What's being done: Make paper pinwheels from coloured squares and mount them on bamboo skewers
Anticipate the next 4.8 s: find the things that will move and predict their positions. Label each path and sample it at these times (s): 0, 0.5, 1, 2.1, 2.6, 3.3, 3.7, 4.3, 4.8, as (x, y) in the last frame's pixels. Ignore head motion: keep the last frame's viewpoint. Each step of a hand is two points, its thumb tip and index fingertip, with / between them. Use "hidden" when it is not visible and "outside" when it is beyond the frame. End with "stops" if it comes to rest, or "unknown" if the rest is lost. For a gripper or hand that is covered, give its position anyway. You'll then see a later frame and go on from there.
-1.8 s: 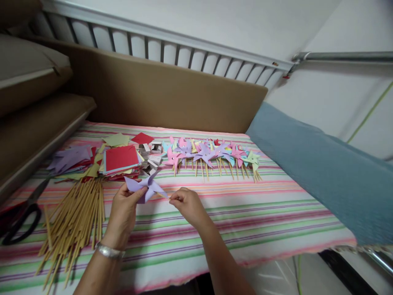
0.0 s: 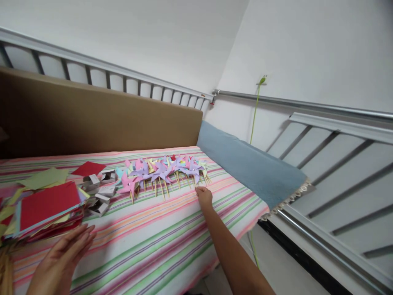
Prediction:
red paper square: (49, 205) (49, 205) (49, 205) (49, 205) (49, 205) (46, 206) (56, 199) (95, 234) (100, 229)
left hand: (88, 239)/(86, 229) (96, 235)/(93, 227) (98, 235)/(95, 226) (88, 237)/(89, 237) (71, 245)/(72, 259) (45, 255)/(48, 268) (35, 252)/(58, 246) (85, 234)/(89, 228) (89, 231)/(93, 224)

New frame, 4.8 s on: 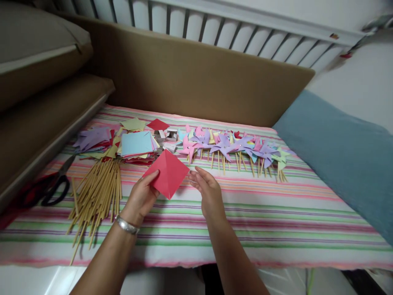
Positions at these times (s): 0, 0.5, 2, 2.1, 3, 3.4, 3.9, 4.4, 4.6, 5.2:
red paper square: (167, 174) (173, 175) (168, 172) (168, 172) (165, 173) (171, 177) (171, 179) (171, 180) (172, 183) (182, 197)
left hand: (160, 171)/(162, 167) (165, 172)/(168, 170) (142, 166)/(155, 163) (141, 166)/(154, 164) (164, 174)/(164, 175) (172, 178)/(173, 179) (173, 179)/(175, 180) (175, 183)/(175, 179) (175, 185)/(175, 182) (182, 197)/(183, 194)
right hand: (197, 173)/(196, 167) (188, 176)/(188, 179) (187, 183)/(179, 180) (187, 183)/(179, 180) (169, 189)/(164, 187) (173, 187)/(175, 189) (177, 185)/(176, 187) (176, 185)/(177, 187) (183, 182)/(186, 173) (187, 199)/(178, 182)

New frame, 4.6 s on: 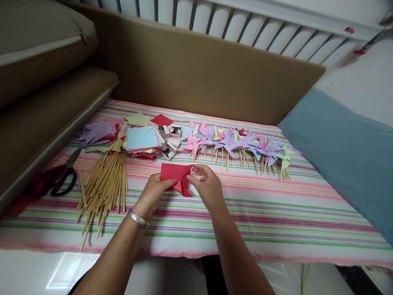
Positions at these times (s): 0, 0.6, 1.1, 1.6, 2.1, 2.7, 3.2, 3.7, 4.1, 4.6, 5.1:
red paper square: (177, 178) (187, 191) (186, 183) (175, 177) (166, 174) (168, 177) (169, 175) (173, 173) (176, 173) (177, 174) (179, 173)
left hand: (180, 180)/(180, 177) (187, 191)/(188, 188) (190, 184)/(188, 186) (178, 177)/(176, 178) (167, 173)/(167, 172) (171, 177)/(170, 176) (172, 176)/(170, 178) (176, 177)/(173, 183) (178, 177)/(176, 181) (180, 177)/(178, 180) (183, 179)/(178, 185)
right hand: (188, 176)/(191, 168) (191, 193)/(183, 177) (190, 182)/(188, 170) (191, 175)/(191, 163) (190, 179)/(183, 171) (188, 186)/(177, 183) (175, 191)/(171, 191) (180, 181)/(179, 185) (179, 179)/(181, 185) (182, 178)/(183, 184) (183, 177)/(184, 183)

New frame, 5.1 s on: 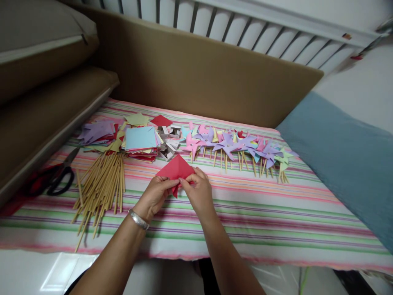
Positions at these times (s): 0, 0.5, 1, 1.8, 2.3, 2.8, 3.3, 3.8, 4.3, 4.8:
red paper square: (177, 174) (178, 181) (184, 187) (185, 176) (175, 173) (166, 171) (170, 171) (176, 173) stops
left hand: (181, 179)/(176, 186) (178, 184)/(172, 190) (183, 185)/(179, 188) (183, 179)/(182, 178) (173, 173)/(172, 171) (165, 170)/(164, 167) (169, 171)/(167, 170) (175, 175)/(174, 176) (179, 177)/(178, 177) (178, 176)/(176, 179)
right hand: (182, 178)/(182, 184) (187, 180)/(192, 165) (185, 187)/(189, 167) (185, 175)/(196, 164) (183, 174)/(192, 163) (177, 184)/(167, 179) (174, 183)/(171, 181) (177, 178)/(178, 182) (180, 177)/(180, 182) (179, 178)/(180, 184)

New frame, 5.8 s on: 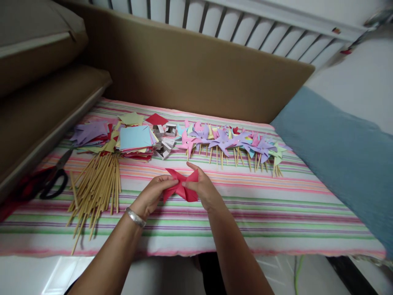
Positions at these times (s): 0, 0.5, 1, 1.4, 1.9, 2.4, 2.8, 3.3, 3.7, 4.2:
red paper square: (182, 184) (181, 176) (178, 176) (169, 174) (157, 171) (160, 172) (165, 173) (168, 175) (171, 175) (172, 175)
left hand: (179, 181)/(178, 183) (179, 177)/(178, 174) (178, 176)/(177, 177) (169, 172)/(167, 173) (158, 169)/(156, 166) (160, 169)/(158, 168) (166, 172)/(164, 171) (170, 174)/(169, 175) (173, 176)/(172, 177) (174, 175)/(173, 178)

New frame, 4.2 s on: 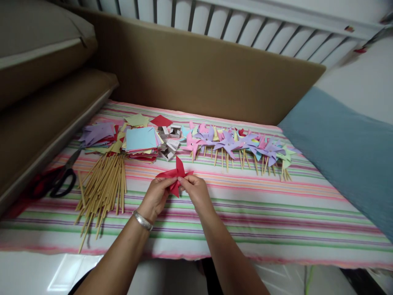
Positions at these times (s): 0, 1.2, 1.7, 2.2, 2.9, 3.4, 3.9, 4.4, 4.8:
red paper square: (177, 177) (163, 178) (194, 219) (123, 207) (105, 141) (110, 144) (121, 146) (128, 145) (127, 146)
left hand: (179, 177)/(178, 180) (164, 177)/(160, 175) (195, 217)/(190, 222) (117, 205)/(113, 198) (103, 140)/(96, 133) (110, 144)/(102, 133) (121, 145)/(115, 136) (127, 145)/(122, 137) (126, 145)/(121, 137)
right hand: (179, 177)/(181, 186) (224, 183)/(217, 178) unknown

